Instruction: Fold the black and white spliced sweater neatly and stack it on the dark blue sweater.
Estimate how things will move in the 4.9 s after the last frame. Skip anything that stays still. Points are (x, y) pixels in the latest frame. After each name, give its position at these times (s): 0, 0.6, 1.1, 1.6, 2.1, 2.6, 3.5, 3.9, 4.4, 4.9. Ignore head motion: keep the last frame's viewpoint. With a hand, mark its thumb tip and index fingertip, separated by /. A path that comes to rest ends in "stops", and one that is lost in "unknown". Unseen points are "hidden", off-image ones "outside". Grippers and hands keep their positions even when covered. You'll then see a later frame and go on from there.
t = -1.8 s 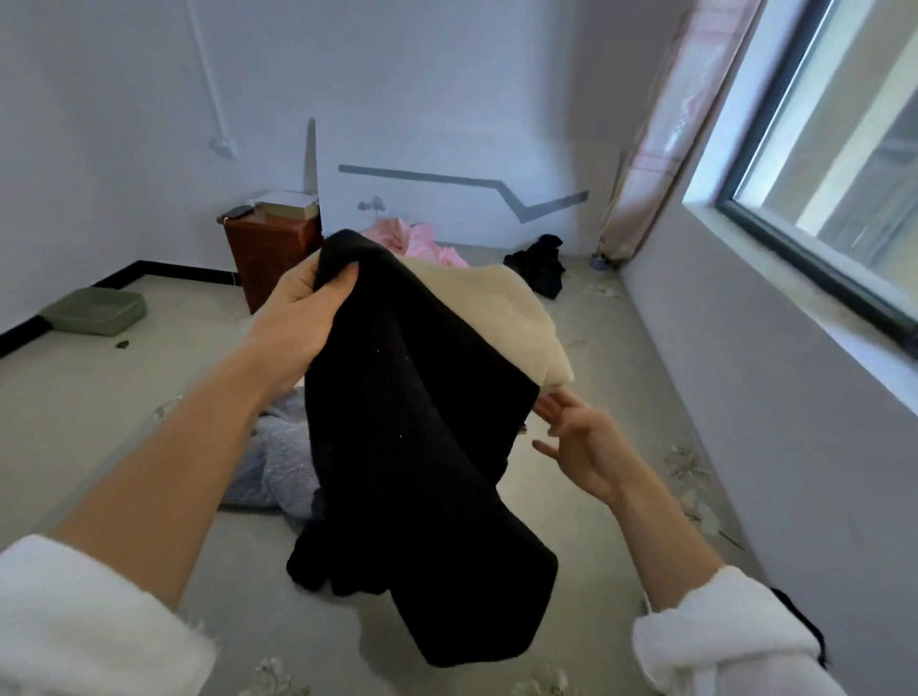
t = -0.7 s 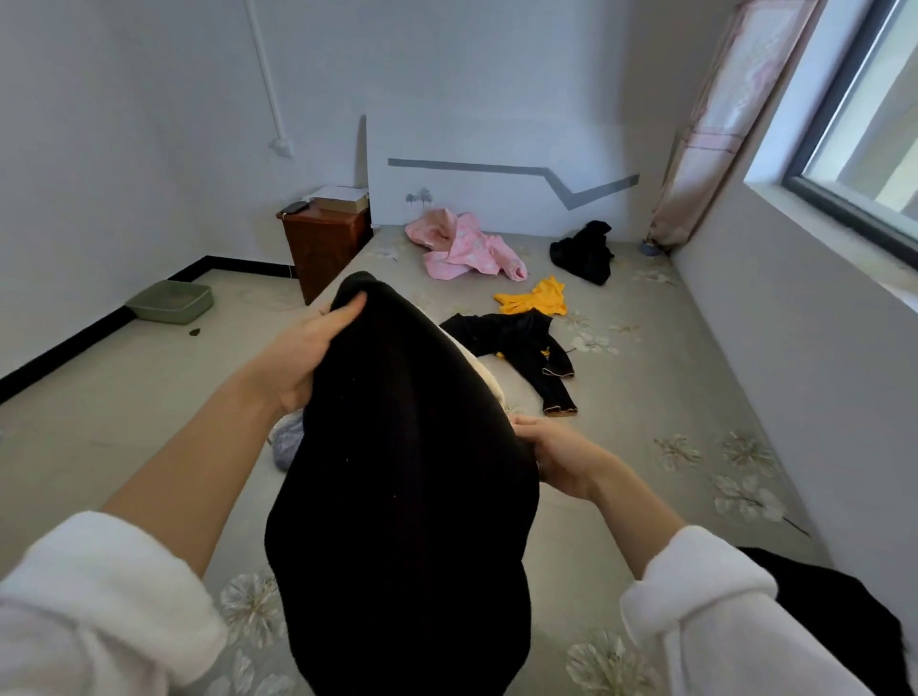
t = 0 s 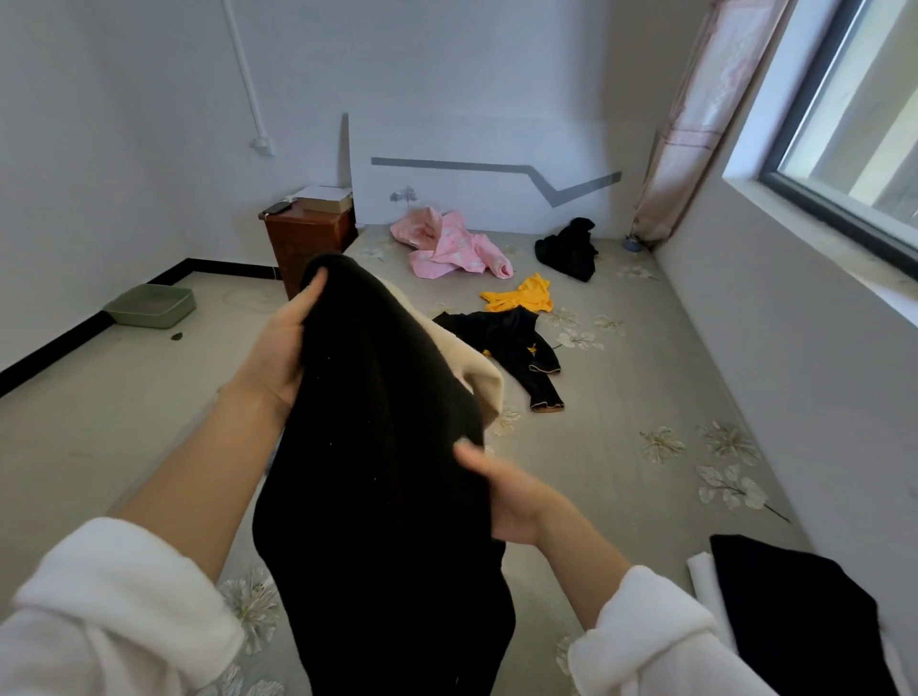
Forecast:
black sweater with cream hood: (387, 488) (427, 468) (460, 479) (503, 433) (502, 399) (501, 590) (548, 389) (532, 561) (527, 578) (525, 579)
left hand: (341, 268)/(385, 280) (326, 289)/(349, 305) (369, 369)/(376, 364) (372, 298)/(368, 298) (360, 392)/(377, 362) (371, 673)/(375, 670) (396, 429)/(406, 405) (401, 665)/(412, 639) (468, 639)/(463, 613) (510, 510)/(510, 518)
right hand: (436, 444)/(411, 467) (505, 426)/(495, 372) (675, 431)/(682, 415) (702, 349)/(697, 356) (737, 430)/(739, 418) (725, 678)/(725, 669) (776, 440)/(789, 433) outside/(716, 694) (612, 649)/(623, 634) (570, 526)/(582, 536)

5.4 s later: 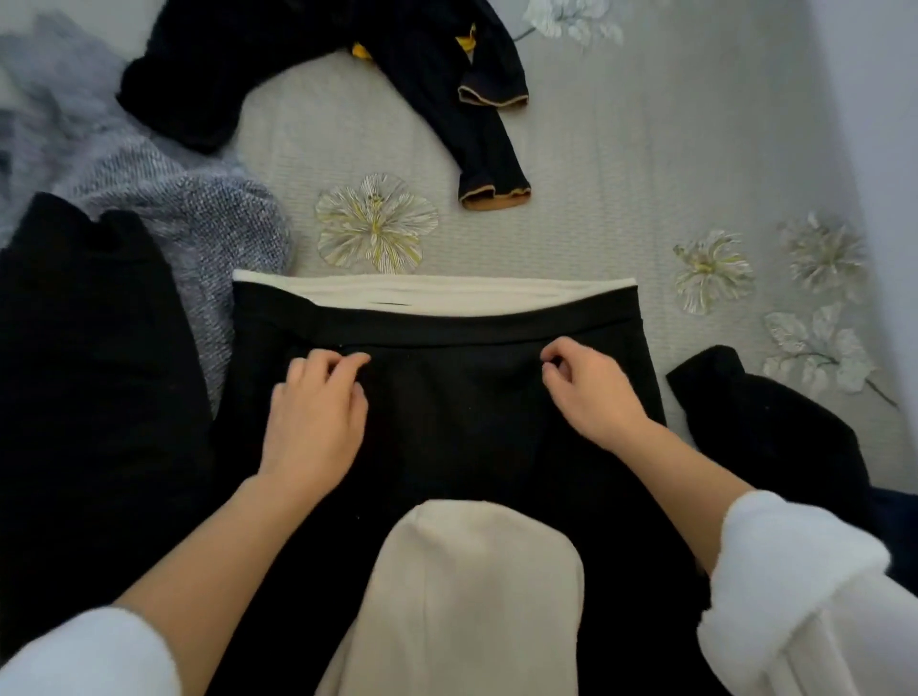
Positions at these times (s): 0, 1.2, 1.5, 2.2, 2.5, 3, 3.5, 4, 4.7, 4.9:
black sweater with cream hood: (438, 495) (446, 420) (430, 443) (430, 443) (430, 443) (425, 466) (484, 545) (456, 492) (467, 495) (467, 495)
left hand: (355, 386)/(357, 356) (370, 237)/(347, 205) (398, 282)/(382, 239) (516, 601)/(500, 512) (601, 689)/(559, 587) (598, 652)/(563, 570) outside/(721, 673) outside (478, 519)/(460, 451) (473, 517)/(463, 454)
right hand: (542, 361)/(537, 355) (554, 239)/(577, 222) (541, 276)/(572, 234) (656, 569)/(658, 505) (913, 560)/outside (850, 544)/(817, 568) outside (644, 609)/(612, 584) (548, 641)/(571, 561) (543, 637)/(563, 552)

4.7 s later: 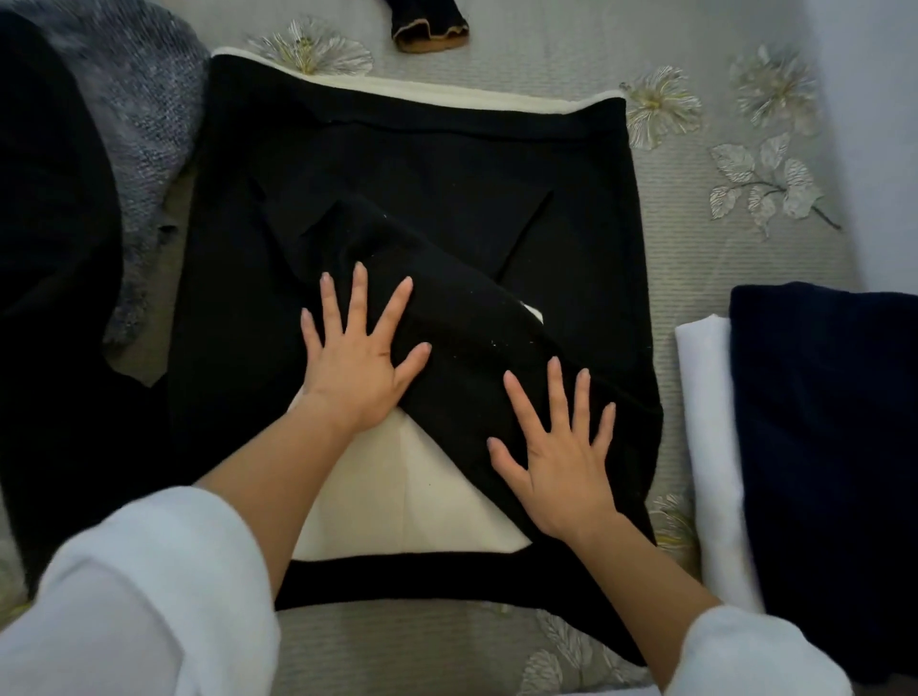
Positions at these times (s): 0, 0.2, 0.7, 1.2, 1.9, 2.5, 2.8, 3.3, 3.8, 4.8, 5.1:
black sweater with cream hood: (416, 337) (416, 337) (416, 337) (387, 344) (319, 362) (399, 338) (391, 339) (439, 341) (432, 352) (432, 352) (429, 374)
left hand: (424, 343)/(401, 275) (416, 333)/(404, 279) (64, 427)/(3, 387) outside outside (276, 531)/(271, 425) (248, 504)/(233, 405) (250, 457)/(244, 382) (315, 475)/(302, 401) (277, 590)/(335, 516) (288, 613)/(348, 562)
right hand: (494, 439)/(516, 369) (488, 433)/(508, 364) (187, 511)/(193, 424) (185, 550)/(172, 454) (177, 443)/(186, 408) (329, 221)/(324, 231) (286, 155)/(309, 128) (547, 242)/(561, 211) (433, 355)/(450, 287) (537, 584)/(513, 508) (572, 614)/(516, 556)

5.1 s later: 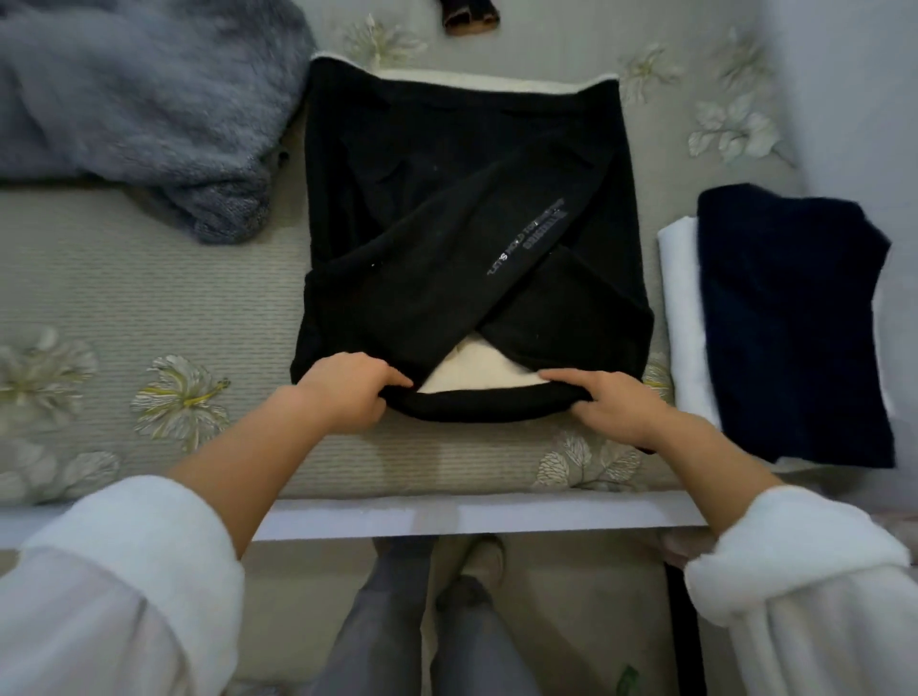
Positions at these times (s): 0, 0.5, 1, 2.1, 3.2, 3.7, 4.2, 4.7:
black sweater with cream hood: (473, 251) (495, 436) (475, 342) (463, 325) (550, 300) (813, 254) (800, 316) (790, 314)
left hand: (381, 389)/(418, 369) (347, 593)/(375, 572) (335, 249)/(331, 207) (405, 296)/(395, 258) (393, 245)/(399, 244) outside (837, 222)/(848, 172) (755, 358)/(778, 320)
right hand: (577, 400)/(537, 369) (675, 560)/(650, 552) (609, 250)/(606, 225) (524, 288)/(532, 250) (737, 297)/(734, 277) outside outside (839, 432)/outside

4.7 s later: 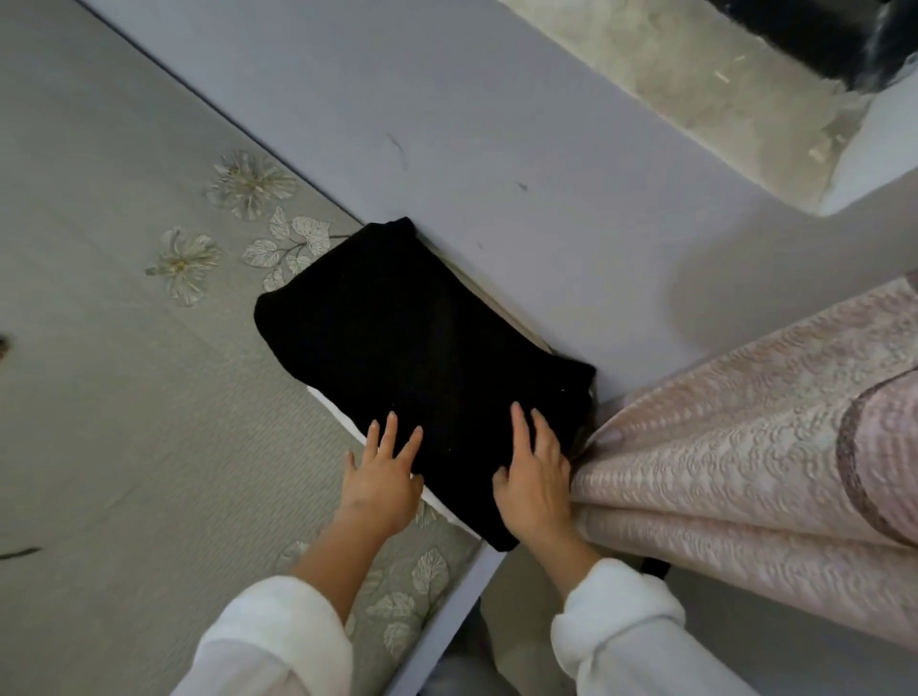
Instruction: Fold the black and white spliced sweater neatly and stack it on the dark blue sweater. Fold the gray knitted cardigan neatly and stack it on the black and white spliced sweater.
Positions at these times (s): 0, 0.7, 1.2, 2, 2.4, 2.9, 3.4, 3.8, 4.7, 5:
left hand: (420, 469)/(415, 418) (228, 617)/(210, 568) outside outside outside outside outside outside unknown
right hand: (501, 467)/(521, 404) (307, 551)/(312, 507) outside outside outside outside outside outside unknown

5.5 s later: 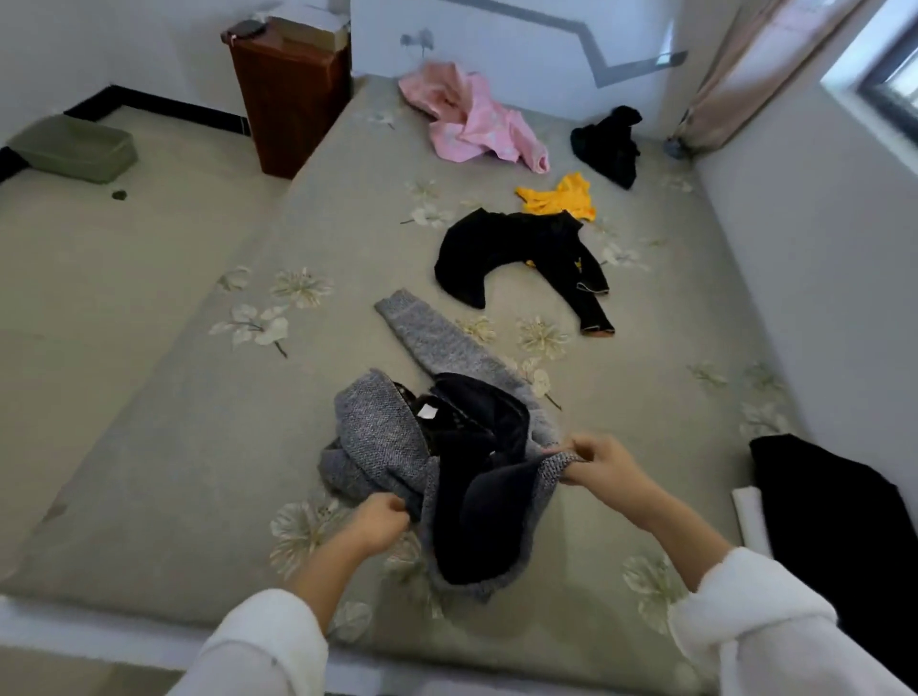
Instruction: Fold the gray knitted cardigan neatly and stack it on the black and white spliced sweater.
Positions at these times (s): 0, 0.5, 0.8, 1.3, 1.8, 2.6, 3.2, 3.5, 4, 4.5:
gray knitted cardigan: (452, 459) (442, 475) (448, 472) (447, 467) (461, 436) (511, 295) (512, 362) (486, 457) (469, 449) (460, 456)
left hand: (406, 521)/(409, 529) (443, 484)/(415, 482) (435, 479)/(432, 482) (446, 470)/(434, 476) (341, 352)/(361, 356) outside (327, 254)/(326, 265) (368, 469)/(351, 488) (423, 586)/(441, 575) (372, 462)/(362, 457)
right hand: (551, 474)/(571, 474) (523, 494)/(549, 474) (507, 540)/(523, 527) (537, 496)/(539, 497) (643, 383)/(628, 366) (803, 165)/(824, 130) (742, 332)/(749, 333) (649, 502)/(648, 503) (491, 572)/(472, 554) (532, 483)/(535, 478)

